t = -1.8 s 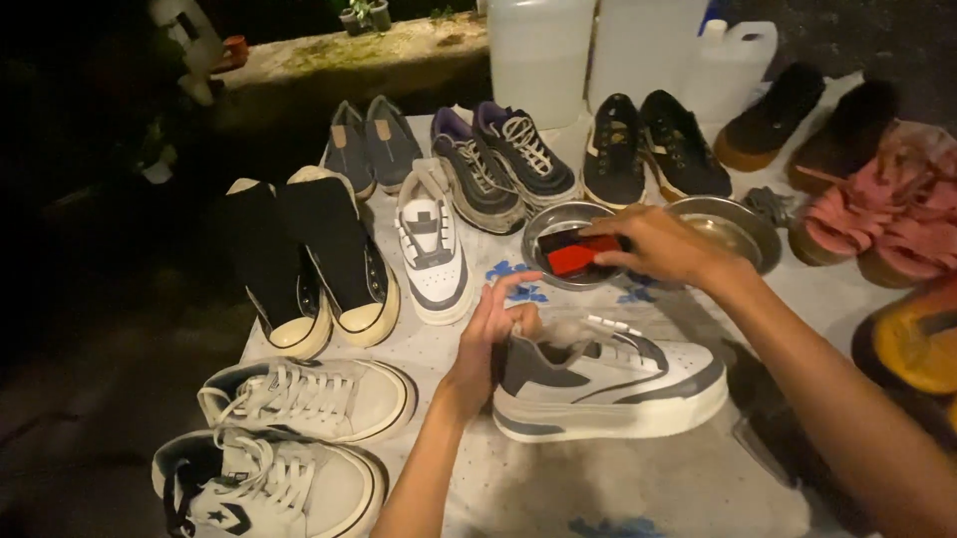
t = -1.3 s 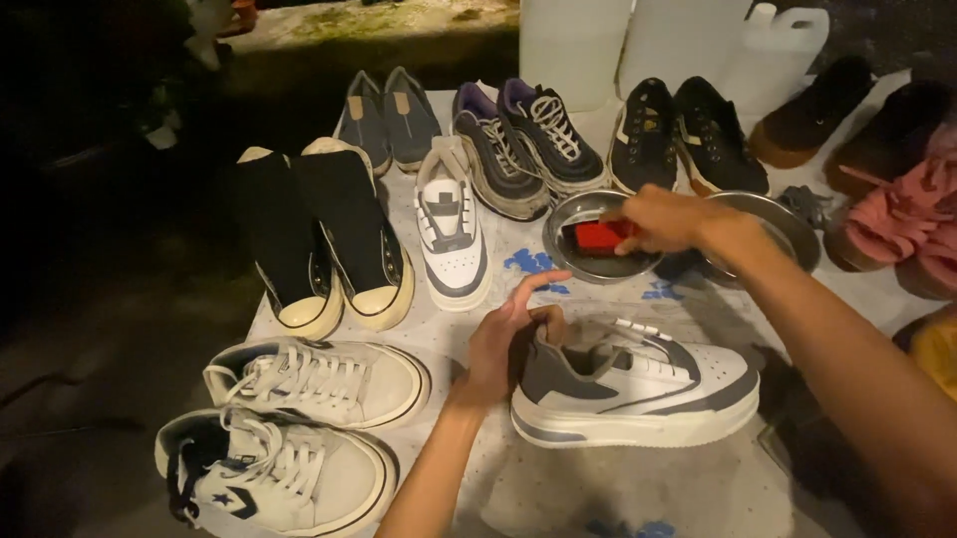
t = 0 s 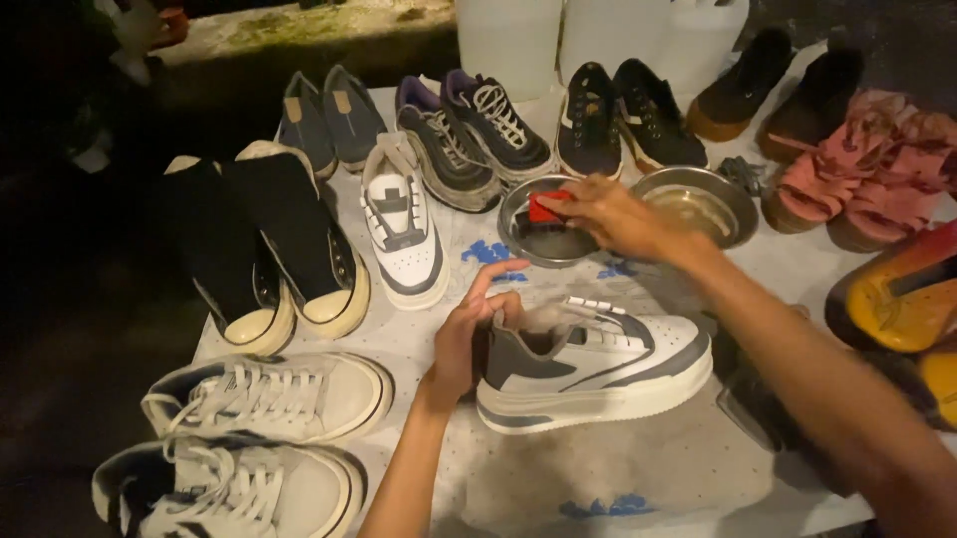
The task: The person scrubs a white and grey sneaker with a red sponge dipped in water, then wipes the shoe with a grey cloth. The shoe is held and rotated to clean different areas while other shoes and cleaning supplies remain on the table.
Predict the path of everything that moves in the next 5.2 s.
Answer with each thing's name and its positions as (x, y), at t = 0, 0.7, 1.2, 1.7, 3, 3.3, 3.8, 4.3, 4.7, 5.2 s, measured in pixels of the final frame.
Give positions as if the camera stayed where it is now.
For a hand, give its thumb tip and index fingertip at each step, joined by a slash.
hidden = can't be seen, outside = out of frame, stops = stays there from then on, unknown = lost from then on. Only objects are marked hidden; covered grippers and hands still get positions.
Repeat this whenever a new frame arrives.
white and grey sneaker: (592, 369) (590, 368) (589, 371) (586, 358) (581, 348) (582, 350) stops
red scrubbing sponge brush: (553, 206) (618, 19) (566, 161) (563, 194) (572, 196) (558, 217) (667, 160) (671, 201) (677, 202) (751, 83)
left hand: (474, 299)/(519, 259) (489, 301)/(529, 265) (495, 314)/(535, 268) (523, 317)/(531, 275) (462, 279)/(534, 283) (466, 279)/(528, 287) (468, 281)/(530, 296) (457, 278)/(533, 298) (457, 280)/(530, 301) (469, 282)/(531, 301)
right hand: (573, 219)/(549, 204) (629, 65)/outside (567, 190)/(553, 147) (578, 214)/(549, 184) (548, 225)/(567, 155) (539, 244)/(548, 188) (626, 169)/(663, 152) (638, 210)/(706, 195) (642, 209)/(709, 192) (713, 90)/(756, 93)

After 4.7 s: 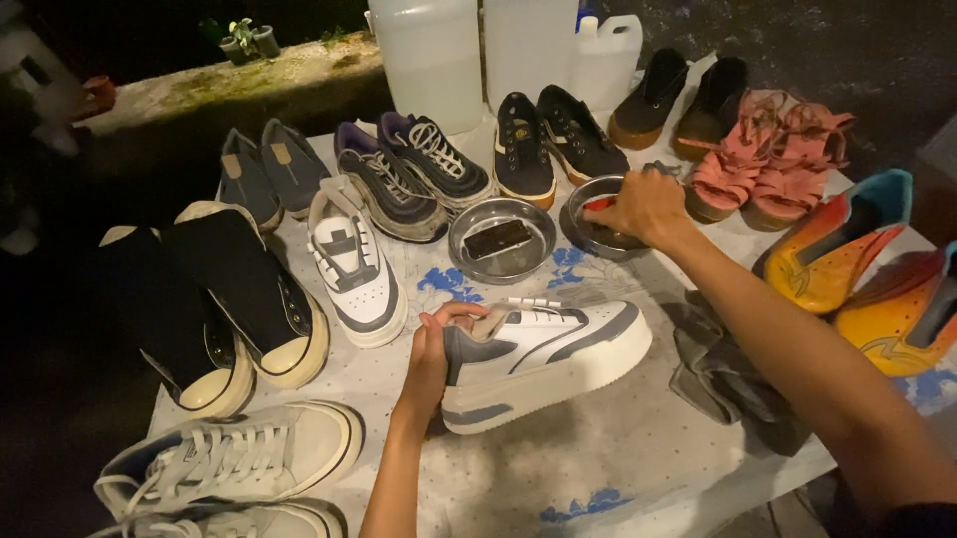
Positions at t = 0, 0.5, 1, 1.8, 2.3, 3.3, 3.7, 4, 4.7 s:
red scrubbing sponge brush: (604, 206) (641, 97) (633, 137) (650, 152) (648, 172) (636, 183) (622, 194) (620, 189) (645, 177)
left hand: (409, 309)/(484, 318) (421, 309)/(485, 318) (405, 307)/(483, 313) (408, 305)/(479, 307) (408, 308)/(481, 307) (407, 304)/(484, 308) (410, 305)/(486, 309) (418, 304)/(485, 308) (430, 310)/(481, 317)
right hand: (575, 217)/(631, 194) (611, 106)/(648, 105) (604, 160)/(631, 146) (620, 165)/(643, 131) (621, 170)/(642, 156) (615, 183)/(640, 177) (596, 203)/(627, 172) (601, 204)/(630, 174) (621, 178)/(641, 163)

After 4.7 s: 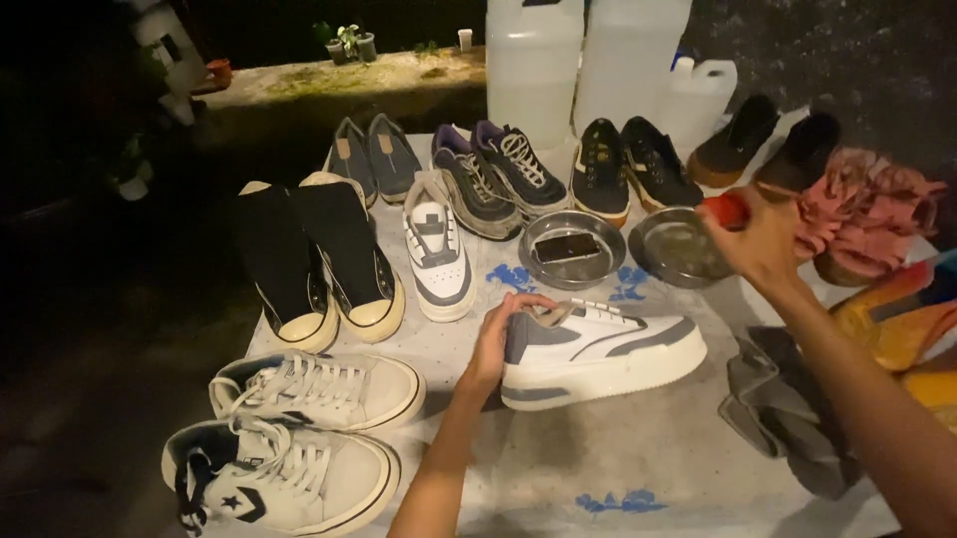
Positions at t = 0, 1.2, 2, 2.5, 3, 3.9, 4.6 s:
white and grey sneaker: (600, 354) (614, 384) (600, 384) (603, 386) (597, 380) (597, 377) (594, 396)
red scrubbing sponge brush: (725, 211) (616, 390) (595, 396) (604, 374) (610, 385) (597, 388) (632, 357)
left hand: (508, 293)/(551, 309) (534, 363)/(559, 338) (522, 368)/(529, 326) (530, 378)/(529, 331) (519, 367)/(517, 327) (510, 368)/(512, 331) (518, 367)/(530, 340)
right hand: (701, 207)/(723, 198) (559, 416)/(592, 365) (557, 435)/(575, 389) (570, 415)/(586, 362) (572, 416)/(591, 372) (564, 435)/(577, 384) (606, 400)/(614, 334)

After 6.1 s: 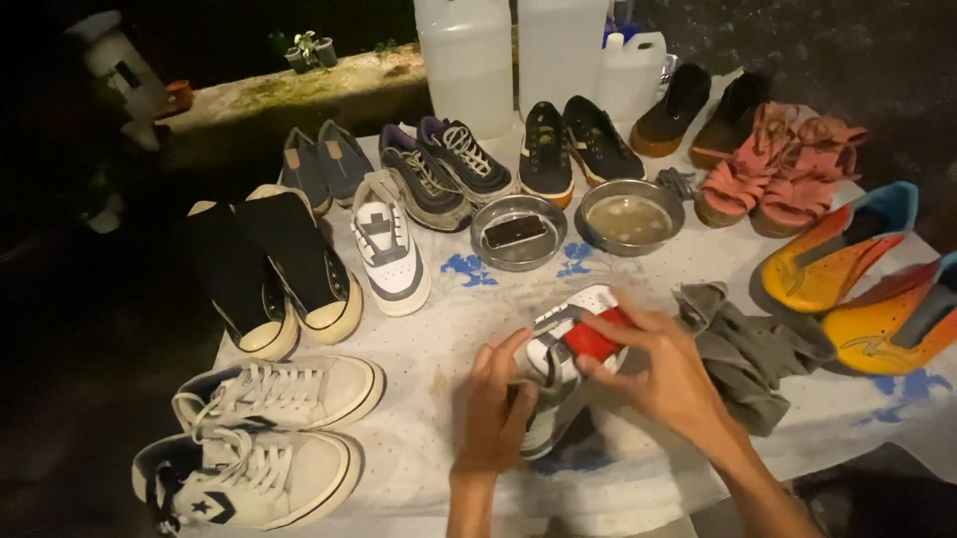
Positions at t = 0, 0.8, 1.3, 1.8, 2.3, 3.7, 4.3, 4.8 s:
white and grey sneaker: (565, 363) (571, 360) (573, 362) (580, 364) (577, 368) (568, 366) (546, 357) (534, 362)
red scrubbing sponge brush: (598, 335) (614, 342) (605, 339) (596, 363) (620, 332) (622, 338) (547, 350) (563, 315)
left hand: (530, 378)/(530, 332) (582, 463)/(532, 299) (580, 452)/(553, 292) (590, 466)/(557, 286) (593, 459)/(558, 294) (557, 437)/(547, 291) (458, 295)/(513, 268) (441, 289)/(509, 270)
right hand: (582, 367)/(582, 317) (587, 369)/(611, 324) (584, 371)/(600, 322) (571, 398)/(585, 342) (596, 362)/(606, 312) (593, 366)/(611, 323) (511, 378)/(534, 332) (535, 347)/(550, 301)

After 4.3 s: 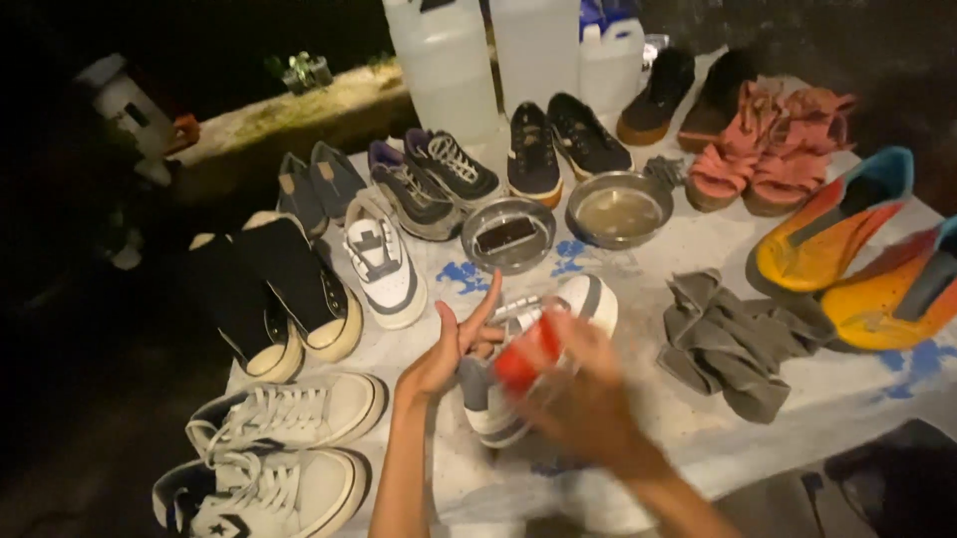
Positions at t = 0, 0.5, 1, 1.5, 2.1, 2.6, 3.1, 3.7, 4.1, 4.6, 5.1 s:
red scrubbing sponge brush: (531, 353) (546, 316) (528, 302) (529, 294) (522, 336) (503, 347) (513, 323) (559, 308) (557, 322) (565, 311) (592, 290)
left hand: (439, 305)/(498, 273) (424, 301)/(495, 276) (416, 303)/(486, 274) (427, 299)/(489, 269) (439, 296)/(488, 264) (423, 295)/(490, 261) (427, 296)/(485, 265) (409, 297)/(481, 269) (432, 302)/(482, 271) (443, 307)/(489, 273) (452, 311)/(496, 263)
right hand: (499, 383)/(515, 336) (523, 350)/(531, 304) (524, 350)/(512, 303) (531, 337)/(514, 298) (530, 387)/(495, 342) (504, 399)/(478, 349) (508, 376)/(498, 311) (542, 345)/(543, 295) (538, 361)/(536, 312) (550, 360)/(542, 307) (578, 332)/(573, 282)

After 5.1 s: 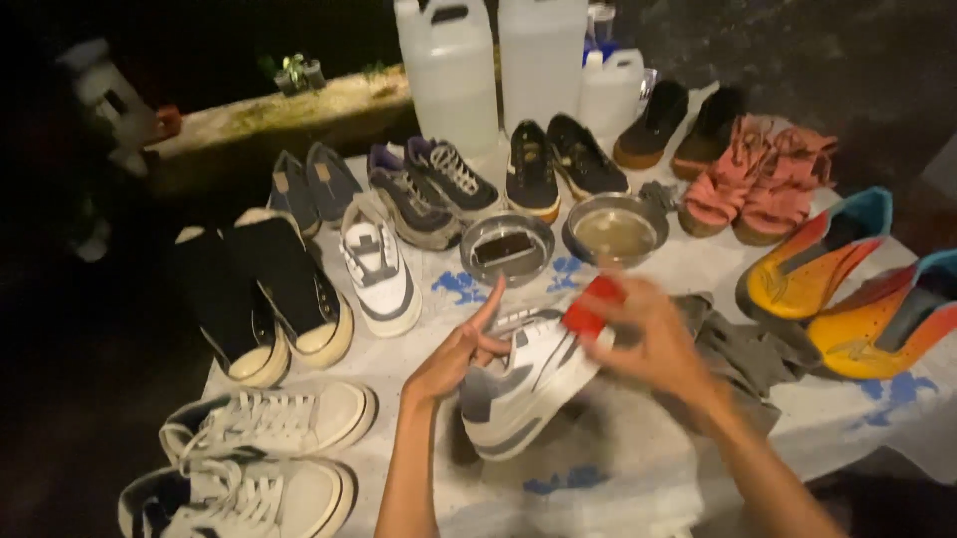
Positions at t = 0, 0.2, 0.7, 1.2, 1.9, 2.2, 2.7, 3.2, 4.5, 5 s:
red scrubbing sponge brush: (594, 306) (607, 297) (600, 304) (592, 297) (605, 288) (600, 314) (609, 333) (585, 318) (608, 339) (623, 355)
left hand: (454, 319)/(496, 274) (468, 330)/(505, 277) (452, 325)/(494, 284) (460, 327)/(502, 275) (459, 324)/(506, 275) (496, 337)/(529, 279) (508, 358)/(541, 296) (509, 351)/(538, 293) (513, 356)/(530, 286) (512, 361)/(535, 290)
right hand: (578, 347)/(575, 297) (590, 327)/(595, 283) (587, 345)/(584, 288) (585, 341)/(570, 292) (600, 325)/(581, 276) (599, 359)/(577, 311) (597, 380)/(583, 329) (565, 346)/(572, 310) (600, 387)/(589, 339) (620, 411)/(598, 361)

